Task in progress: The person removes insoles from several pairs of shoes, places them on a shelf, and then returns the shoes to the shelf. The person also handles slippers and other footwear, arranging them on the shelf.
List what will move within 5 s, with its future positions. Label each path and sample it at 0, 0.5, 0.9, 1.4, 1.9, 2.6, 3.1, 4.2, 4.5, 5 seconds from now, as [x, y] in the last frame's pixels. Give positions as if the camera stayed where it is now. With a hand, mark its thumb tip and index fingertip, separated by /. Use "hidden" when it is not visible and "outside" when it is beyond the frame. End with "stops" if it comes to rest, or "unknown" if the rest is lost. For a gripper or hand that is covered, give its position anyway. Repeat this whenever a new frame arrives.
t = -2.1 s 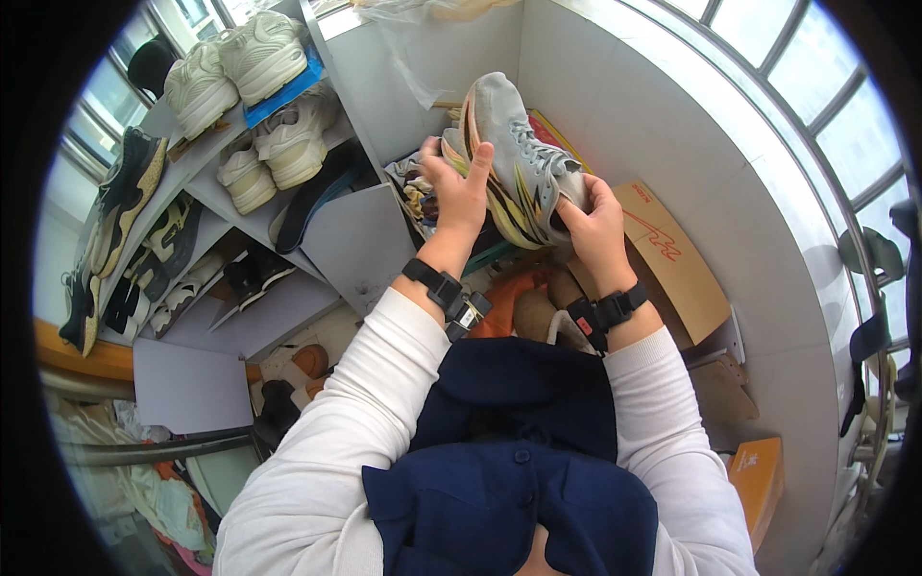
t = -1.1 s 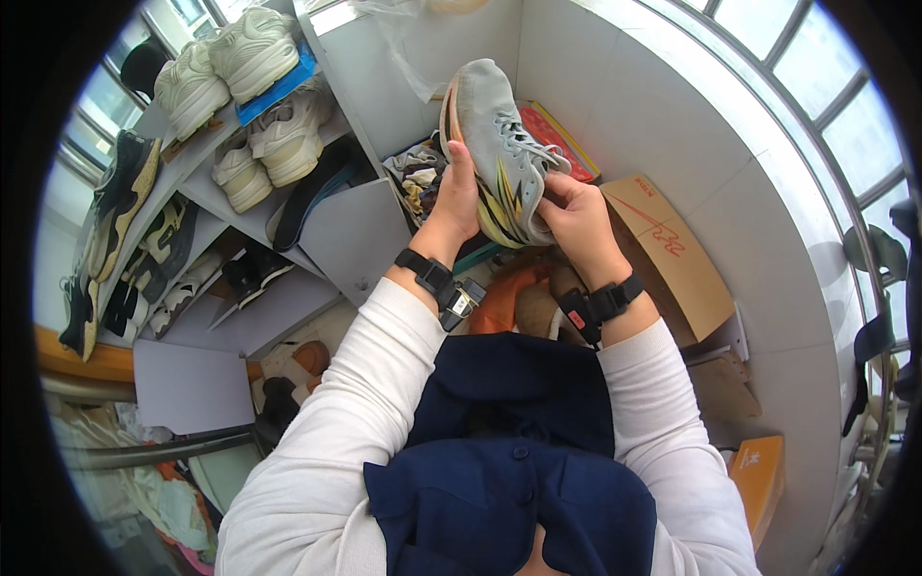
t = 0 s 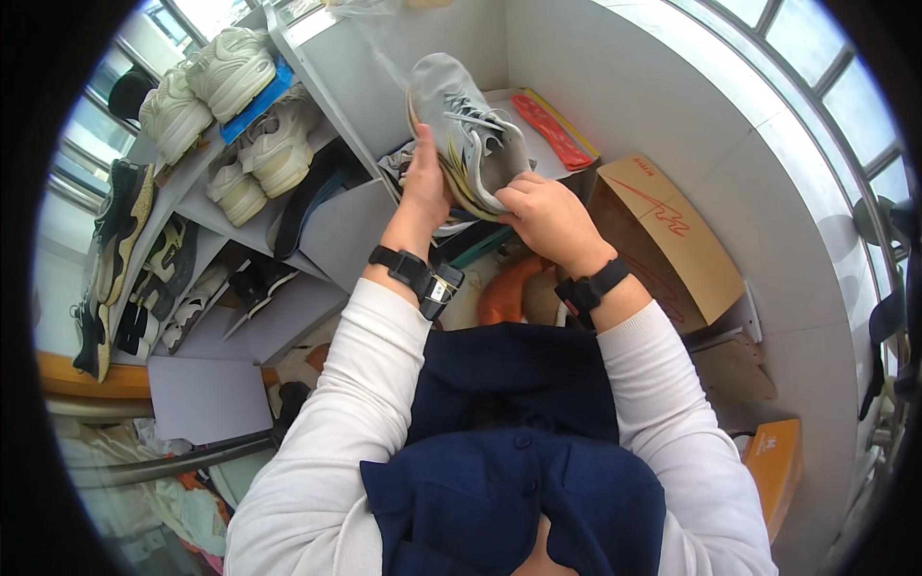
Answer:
grey running shoe with yellow sole: [464, 135] [441, 136] [435, 153] [474, 155] [363, 241] [252, 393] [277, 406] [306, 404] [304, 399] [305, 396]
grey running shoe with yellow sole: [458, 219] [497, 161] [491, 158] [514, 118] [363, 195] [241, 362] [280, 376] [308, 383] [304, 375] [300, 375]
left hand: [428, 126]/[460, 128] [439, 180]/[425, 150] [440, 180]/[428, 166] [470, 157]/[452, 148] [330, 247]/[376, 234] [241, 411]/[245, 385] [272, 425]/[268, 407] [293, 411]/[318, 407] stops
right hand: [503, 220]/[508, 210] [518, 174]/[522, 146] [513, 202]/[516, 174] [523, 168]/[522, 139] [387, 258]/[371, 213] [264, 402]/[251, 383] [294, 418]/[281, 403] [318, 412]/[307, 397] [319, 405]/[306, 390] [316, 401]/[302, 389]

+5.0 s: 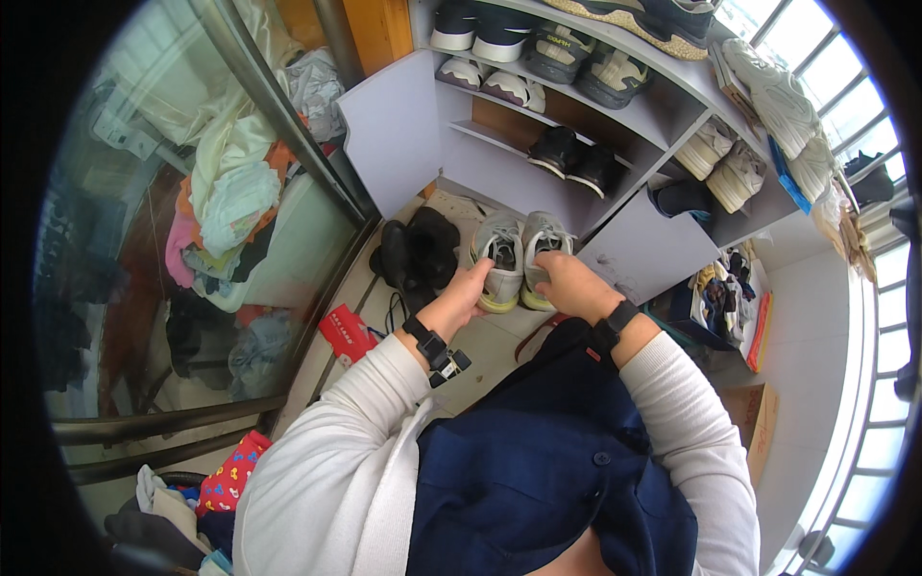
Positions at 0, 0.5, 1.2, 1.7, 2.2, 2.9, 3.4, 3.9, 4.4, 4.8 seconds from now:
grey running shoe with yellow sole: [498, 259] [502, 246] [461, 145] [477, 135] [476, 120] stops
grey running shoe with yellow sole: [545, 255] [549, 243] [505, 147] [511, 138] [505, 135] [508, 128] stops
left hand: [488, 259]/[497, 273] [495, 245]/[490, 253] [449, 137]/[452, 152] [466, 119]/[471, 136] [511, 160]/[481, 129] [519, 150]/[486, 122] [527, 149]/[486, 136] [518, 149]/[497, 125] [500, 157]/[487, 136] [431, 255]/[422, 242]
right hand: [538, 288]/[535, 265] [542, 278]/[540, 254] [506, 180]/[506, 163] [512, 155]/[514, 138] [514, 188]/[509, 164] [567, 215]/[562, 199] [617, 228]/[612, 213] [629, 237]/[623, 224] [637, 242]/[632, 231] [698, 275]/[695, 271]

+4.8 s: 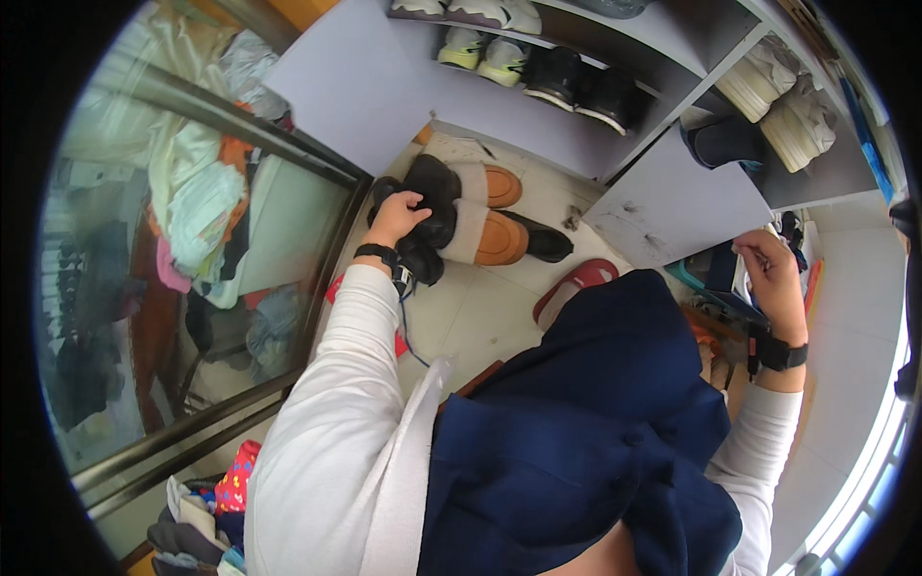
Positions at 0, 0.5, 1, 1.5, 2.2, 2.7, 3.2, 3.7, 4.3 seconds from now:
tan slipper with fleece cuff: [484, 235] [486, 238] [490, 237] [476, 228] [430, 176] [551, 211] [625, 252] [541, 191] [545, 196]
left hand: [429, 210]/[419, 196] [470, 237]/[449, 215] [500, 234]/[463, 222] [470, 204]/[453, 212] [409, 157]/[427, 147] [549, 213]/[564, 188] [585, 264]/[626, 229] [573, 217]/[588, 190] [569, 218]/[591, 201]
right hand: [745, 247]/[742, 241] [759, 274]/[756, 267] [771, 294]/[769, 288] [773, 288]/[771, 283] [752, 277]/[749, 267] [634, 247]/[627, 161] [648, 250]/[637, 205] [678, 210]/[697, 187] [657, 220]/[670, 209]

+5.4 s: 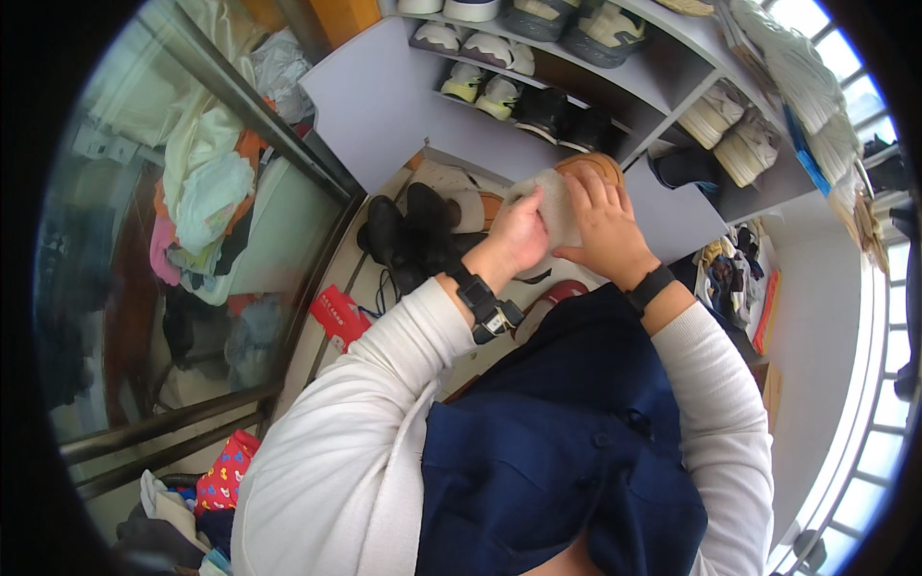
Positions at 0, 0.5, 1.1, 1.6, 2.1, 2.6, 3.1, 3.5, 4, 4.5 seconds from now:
tan slipper with fleece cuff: [565, 202] [574, 210] [605, 198] [609, 188] [610, 181] [770, 241] [813, 351] [802, 373] [783, 370] [775, 352]
tan slipper with fleece cuff: [464, 204] [464, 204] [475, 217] [456, 164] [494, 134] [631, 167] [753, 296] [755, 301] [734, 284] [733, 288]
left hand: [541, 185]/[565, 188] [543, 218]/[558, 228] [479, 227]/[461, 219] [446, 160]/[453, 162] [490, 132]/[501, 129] [622, 208]/[639, 183] [762, 290]/[765, 274] [765, 290]/[771, 284] [763, 280]/[751, 276] [733, 287]/[752, 272]
right hand: [567, 250]/[576, 172] [605, 226]/[613, 196] [641, 241]/[655, 189] [639, 238]/[655, 208] [639, 243]/[656, 215] [741, 290]/[761, 279] [785, 359]/[793, 360] [770, 364]/[789, 377] [758, 363]/[766, 371] [752, 355]/[759, 359]

